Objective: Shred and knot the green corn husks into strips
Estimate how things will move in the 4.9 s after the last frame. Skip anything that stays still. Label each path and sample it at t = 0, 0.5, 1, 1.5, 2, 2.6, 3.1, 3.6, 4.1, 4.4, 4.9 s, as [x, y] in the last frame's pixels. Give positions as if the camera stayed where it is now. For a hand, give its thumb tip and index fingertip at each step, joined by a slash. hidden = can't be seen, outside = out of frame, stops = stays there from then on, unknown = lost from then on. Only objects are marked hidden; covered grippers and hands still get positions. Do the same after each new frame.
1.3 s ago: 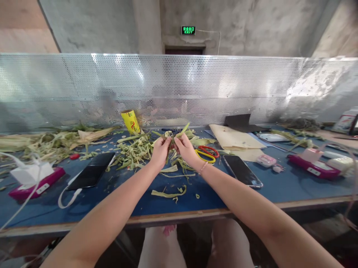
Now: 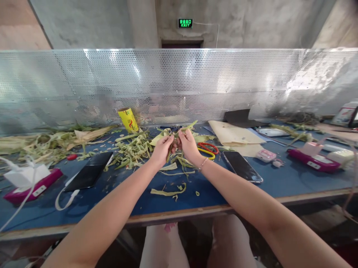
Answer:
knotted green corn husk strip: [174, 136] [171, 136] [168, 136] [170, 136] [174, 137] [173, 137] [173, 136] [174, 137] [171, 138] [163, 134] [160, 132]
left hand: [175, 135]/[173, 143] [172, 134]/[169, 142] [164, 131]/[164, 140] [172, 133]/[170, 141] [175, 141]/[173, 140] [175, 141]/[172, 143] [172, 141]/[172, 136] [176, 142]/[173, 136] [175, 140]/[170, 140] [167, 132]/[164, 137] [163, 129]/[160, 135]
right hand: [177, 132]/[179, 136] [171, 136]/[174, 140] [169, 135]/[172, 140] [173, 134]/[175, 139] [175, 133]/[178, 137] [174, 135]/[177, 138] [175, 133]/[177, 137] [177, 132]/[181, 137] [176, 141]/[184, 148] [224, 160]/[236, 156] [236, 154]/[246, 153]

